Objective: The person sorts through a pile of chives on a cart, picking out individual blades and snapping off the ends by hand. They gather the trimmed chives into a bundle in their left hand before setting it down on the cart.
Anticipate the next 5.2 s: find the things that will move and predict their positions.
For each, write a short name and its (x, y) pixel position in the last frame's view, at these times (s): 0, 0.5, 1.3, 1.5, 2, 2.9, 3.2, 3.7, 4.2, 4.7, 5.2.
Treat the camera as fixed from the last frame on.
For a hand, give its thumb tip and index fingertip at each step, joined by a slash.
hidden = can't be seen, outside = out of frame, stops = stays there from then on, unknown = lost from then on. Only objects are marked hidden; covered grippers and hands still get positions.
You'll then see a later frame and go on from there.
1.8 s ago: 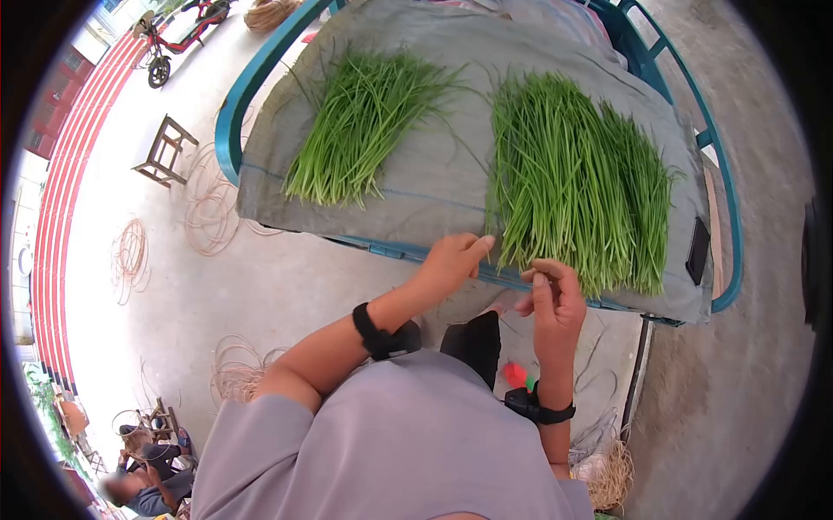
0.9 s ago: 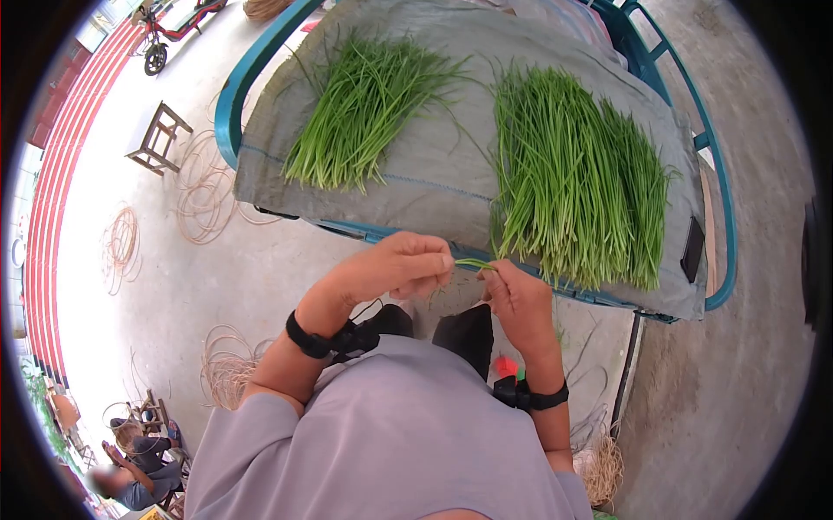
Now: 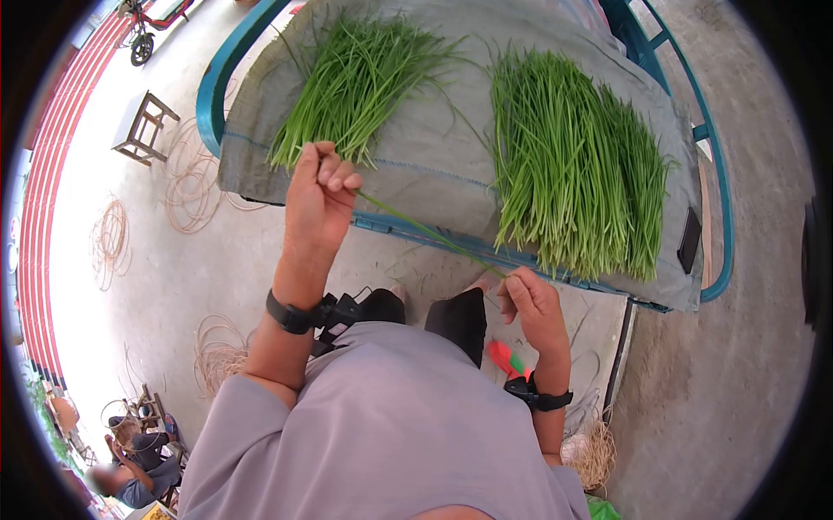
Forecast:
small bunch of green chives: (410, 222) (392, 252) (459, 248) (470, 290) (438, 250) (430, 265) (401, 243) (389, 252) (469, 243) (476, 243) (440, 250)
left hand: (306, 144)/(327, 147) (399, 175)/(419, 189) (477, 254)/(463, 255) (468, 304)/(454, 300) (466, 241)/(458, 251) (430, 192)/(459, 213) (372, 157)/(395, 168) (402, 173)/(417, 189) (499, 254)/(478, 249) (493, 242)/(474, 248) (455, 258)/(439, 274)
right hand: (512, 278)/(503, 294) (569, 296)/(534, 297) (521, 303)/(515, 281) (509, 279)/(511, 249) (474, 295)/(485, 296) (461, 290)/(464, 295) (494, 300)/(492, 308) (563, 308)/(556, 321) (594, 299)/(580, 311) (559, 287)/(547, 286) (497, 256)/(495, 241)

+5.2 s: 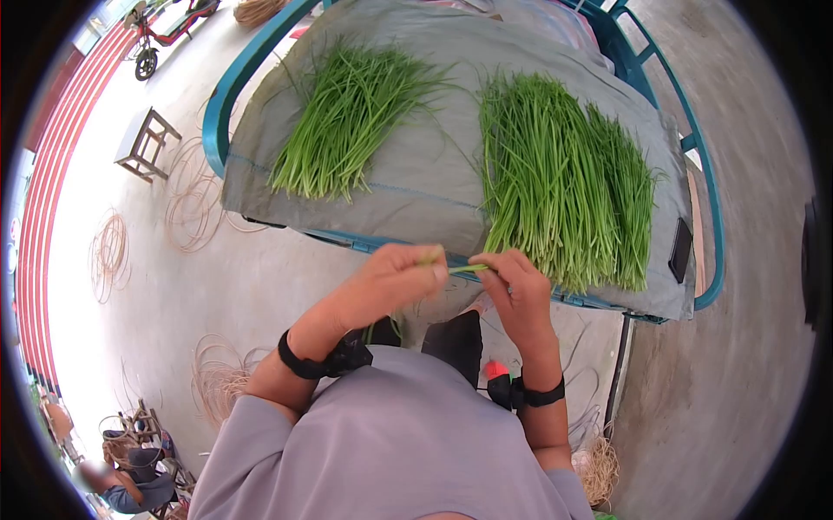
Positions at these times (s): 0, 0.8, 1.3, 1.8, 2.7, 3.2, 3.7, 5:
small bunch of green chives: (429, 266) (391, 252) (460, 262) (449, 264) (404, 258) (381, 278) (465, 245) (490, 305)
left hand: (443, 272)/(428, 288) (346, 176)/(373, 195) (485, 268)/(472, 265) (469, 274)/(456, 279) (416, 238)/(438, 251) (333, 193)/(361, 203) (487, 249)/(476, 246) (534, 268)/(538, 272)
right hand: (485, 272)/(482, 257) (479, 310)/(480, 316) (511, 316)/(503, 315) (511, 311)/(512, 293) (444, 287)/(441, 292) (529, 328)/(523, 338) (530, 324)/(524, 330) (527, 303)/(515, 305)

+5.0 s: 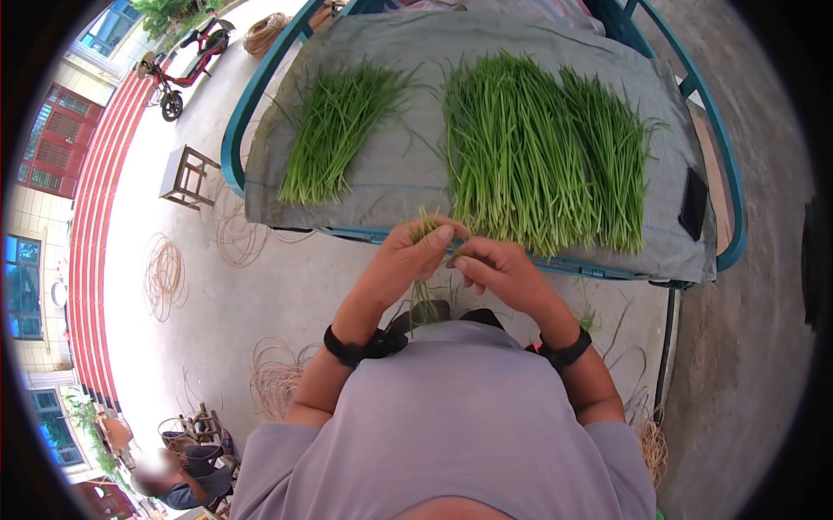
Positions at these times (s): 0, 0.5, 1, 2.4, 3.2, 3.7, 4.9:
small bunch of green chives: (420, 266) (389, 272) (442, 229) (362, 273) (346, 237) (354, 255) (358, 236)
left hand: (447, 229)/(463, 234) (359, 207)/(383, 214) (460, 232)/(453, 235) (375, 252)/(392, 257) (298, 188)/(303, 196) (349, 200)/(362, 201) (374, 242)/(372, 241)
right hand: (461, 264)/(457, 267) (490, 290)/(489, 295) (505, 301)/(500, 304) (395, 282)/(399, 279) (454, 294)/(452, 305) (471, 287)/(469, 282) (440, 259)/(438, 230)

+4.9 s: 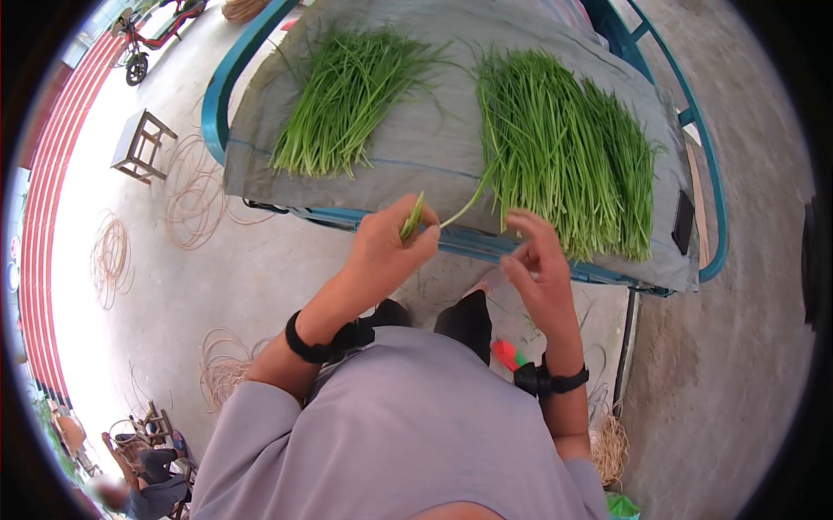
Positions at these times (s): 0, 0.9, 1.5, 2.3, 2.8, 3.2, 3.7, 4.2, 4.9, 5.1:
small bunch of green chives: (410, 224) (340, 214) (308, 219) (435, 182) (434, 177) (396, 178) (399, 210) (408, 225) (439, 221) (399, 218)
left hand: (434, 233)/(429, 232) (304, 161)/(339, 180) (240, 164)/(261, 171) (479, 170)/(486, 151) (476, 165)/(475, 159) (435, 162)/(439, 151) (436, 202)/(449, 184) (449, 229)/(471, 212) (465, 210)/(473, 217) (391, 163)/(408, 170)
right hand: (507, 259)/(509, 226) (446, 241)/(447, 234) (506, 276)/(499, 286) (508, 300)/(510, 284) (507, 302)/(506, 289) (511, 285)/(508, 274) (485, 218)/(486, 216) (479, 232)/(481, 231) (460, 243)/(454, 229) (471, 255)/(464, 267)

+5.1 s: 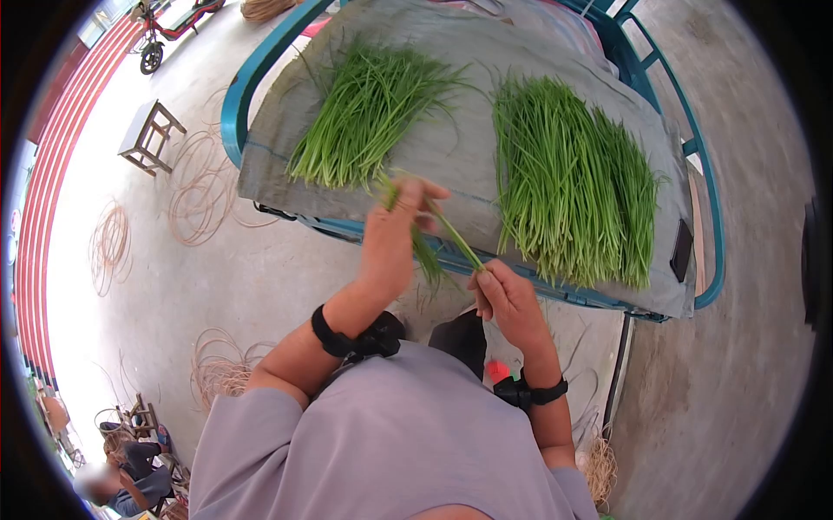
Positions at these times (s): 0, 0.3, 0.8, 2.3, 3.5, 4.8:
small bunch of green chives: (416, 237) (389, 224) (482, 245) (436, 266) (474, 253) (412, 254)
left hand: (414, 183)/(429, 191) (336, 160)/(357, 162) (500, 249)/(489, 253) (443, 218)/(467, 238) (503, 247)/(497, 250) (417, 205)/(445, 220)
right hand: (482, 276)/(474, 287) (524, 304)/(513, 315) (526, 313)/(515, 315) (484, 296)/(482, 298) (525, 310)/(514, 316) (470, 286)/(470, 294)

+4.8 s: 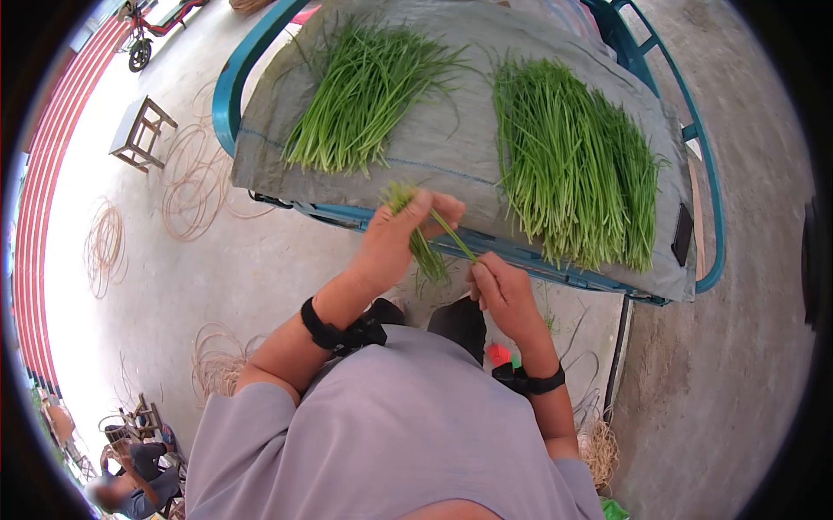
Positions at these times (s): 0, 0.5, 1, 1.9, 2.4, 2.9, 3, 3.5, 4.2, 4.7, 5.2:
small bunch of green chives: (416, 239) (374, 211) (482, 219) (414, 262) (418, 245) (392, 223) (393, 225) (418, 251) (406, 121) (390, 82) (395, 77)
left hand: (422, 188)/(451, 203) (340, 143)/(363, 141) (502, 222)/(496, 228) (442, 254)/(446, 255) (422, 193)/(443, 205) (337, 153)/(350, 165) (336, 151)/(351, 170) (381, 185)/(410, 188) (374, 191)/(368, 194) (371, 109)/(352, 111) (383, 142)/(366, 125)
right hand: (476, 270)/(476, 278) (519, 288)/(507, 299) (522, 298)/(515, 292) (481, 259)/(481, 245) (484, 272)/(480, 279) (536, 296)/(531, 305) (557, 292)/(551, 298) (435, 287)/(438, 284) (513, 275)/(537, 236) (553, 279)/(557, 257) (596, 290)/(597, 273)

